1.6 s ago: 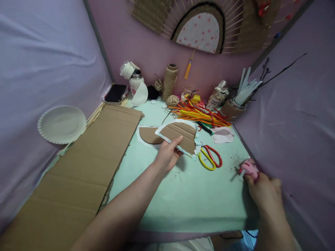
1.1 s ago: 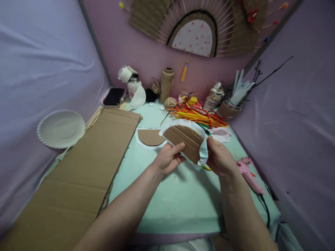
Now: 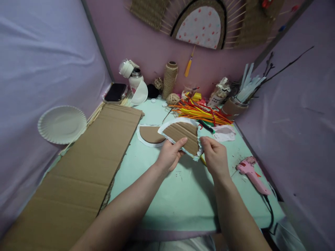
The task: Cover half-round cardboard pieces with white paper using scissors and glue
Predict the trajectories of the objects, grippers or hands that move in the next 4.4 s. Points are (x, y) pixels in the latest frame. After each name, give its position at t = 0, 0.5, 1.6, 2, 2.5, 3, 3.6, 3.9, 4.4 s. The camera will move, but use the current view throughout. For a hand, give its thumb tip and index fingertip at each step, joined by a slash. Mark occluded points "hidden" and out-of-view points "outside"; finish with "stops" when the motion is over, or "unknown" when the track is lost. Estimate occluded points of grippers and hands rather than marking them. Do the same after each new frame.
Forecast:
half-round cardboard piece with folded white paper edge: (182, 136) (191, 144) (185, 140) (183, 137) (183, 138) (179, 136) (176, 135) (179, 136) (187, 142)
left hand: (189, 138)/(185, 132) (197, 146)/(193, 139) (193, 142)/(189, 137) (190, 140)/(186, 134) (192, 141)/(187, 135) (187, 137)/(183, 133) (183, 135)/(179, 131) (185, 136)/(181, 131) (191, 143)/(188, 136)
right hand: (201, 137)/(198, 147) (203, 137)/(195, 140) (201, 138)/(201, 148) (208, 134)/(198, 146) (200, 138)/(198, 144) (194, 140)/(194, 147) (193, 141)/(194, 149) (196, 138)/(195, 147) (204, 133)/(192, 140)

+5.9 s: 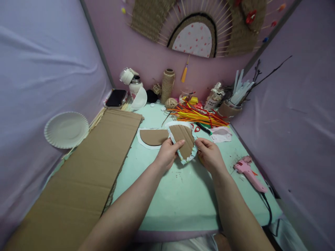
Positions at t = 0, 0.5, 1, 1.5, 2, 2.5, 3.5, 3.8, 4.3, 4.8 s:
half-round cardboard piece with folded white paper edge: (183, 141) (177, 136) (176, 140) (184, 154) (180, 148) (181, 148) (183, 144) (185, 139) (193, 146) (195, 147)
pink hot glue gun: (250, 174) (250, 174) (250, 174) (250, 174) (250, 174) (250, 174) (244, 167) (273, 173) (233, 174) (228, 172)
left hand: (187, 140)/(184, 136) (181, 136)/(178, 133) (181, 137)/(179, 132) (190, 152)/(184, 139) (185, 145)/(180, 135) (187, 149)/(185, 136) (189, 143)/(183, 136) (191, 144)/(187, 136) (197, 152)/(196, 144) (197, 153)/(196, 144)
right hand: (194, 140)/(192, 142) (187, 145)/(188, 145) (188, 143)/(185, 140) (192, 142)/(187, 136) (197, 136)/(191, 136) (191, 142)/(193, 140) (243, 170)/(245, 169) (267, 176)/(253, 169) (230, 181)/(214, 180) (222, 179)/(212, 188)

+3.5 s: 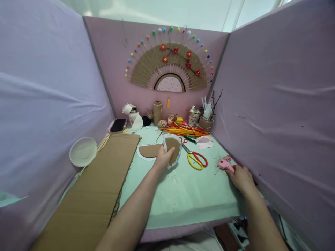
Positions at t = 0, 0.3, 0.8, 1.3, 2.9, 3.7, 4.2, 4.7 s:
half-round cardboard piece with folded white paper edge: (172, 150) (173, 146) (179, 150) (180, 150) (182, 150) (182, 150) (181, 150) (178, 150)
pink hot glue gun: (227, 166) (233, 158) (203, 159) (201, 161) (201, 161) (200, 160) (199, 160) (202, 163)
left hand: (176, 148)/(172, 144) (177, 148)/(174, 144) (182, 153)/(181, 148) (182, 153)/(181, 148) (183, 155)/(182, 150) stops
right hand: (227, 168)/(230, 168) (231, 162)/(225, 161) (202, 164)/(197, 172) (199, 166)/(198, 179) (200, 167)/(197, 175) (199, 166)/(197, 177) (199, 168)/(197, 180) (203, 167)/(195, 172)

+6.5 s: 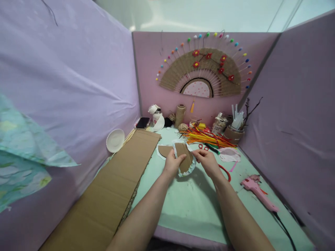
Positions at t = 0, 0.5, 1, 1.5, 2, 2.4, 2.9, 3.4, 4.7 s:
half-round cardboard piece with folded white paper edge: (184, 158) (192, 164) (189, 166) (189, 165) (192, 170) (191, 167) (186, 162) (185, 161) (181, 159)
left hand: (186, 154)/(182, 149) (194, 164)/(191, 156) (192, 163)/(190, 156) (192, 163)/(189, 156) (195, 170)/(193, 163) (193, 167)/(192, 160) (189, 158)/(185, 153) (187, 156)/(183, 152) (183, 151)/(178, 149)
right hand: (191, 151)/(192, 156) (196, 151)/(193, 159) (193, 153)/(195, 158) (194, 153)/(194, 157) (195, 156)/(198, 163) (195, 153)/(196, 162) stops

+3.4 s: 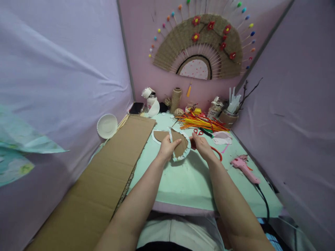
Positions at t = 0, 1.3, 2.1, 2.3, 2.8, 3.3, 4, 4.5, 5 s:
half-round cardboard piece with folded white paper edge: (180, 144) (177, 142) (180, 144) (185, 150) (185, 153) stops
left hand: (183, 139)/(178, 136) (179, 135)/(174, 133) (183, 139)/(178, 136) (188, 146)/(184, 141) (188, 150)/(188, 142) (187, 151)/(188, 143) (189, 152)/(190, 143) (188, 149)/(189, 146) (185, 147)/(186, 143)
right hand: (191, 133)/(191, 145) (186, 135)/(189, 146) (187, 135)/(189, 143) (190, 133)/(189, 141) (188, 135)/(187, 136) (189, 136)/(189, 138) (187, 137)/(186, 137) (207, 139)/(205, 137) (242, 169)/(249, 166)

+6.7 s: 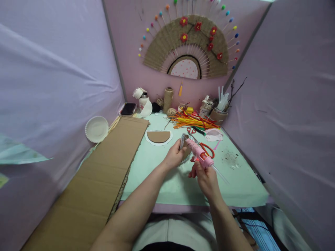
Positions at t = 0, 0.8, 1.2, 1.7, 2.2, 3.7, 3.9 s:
half-round cardboard piece with folded white paper edge: (185, 148) (185, 148) (185, 149) (185, 149) (187, 150) (192, 158) (191, 157)
pink hot glue gun: (199, 153) (200, 154) (200, 154) (200, 155) (232, 148) (238, 162) (238, 162)
left hand: (188, 146)/(188, 142) (186, 148)/(188, 142) (186, 148)/(187, 143) (186, 148)/(188, 142) (187, 146)/(185, 142) (192, 154)/(193, 148) (192, 153)/(193, 147)
right hand: (194, 159)/(193, 160) (195, 158)/(195, 161) (195, 158)/(194, 165) (194, 158)/(194, 160) (226, 151)/(225, 157) (195, 138)/(195, 143) (197, 136)/(194, 146)

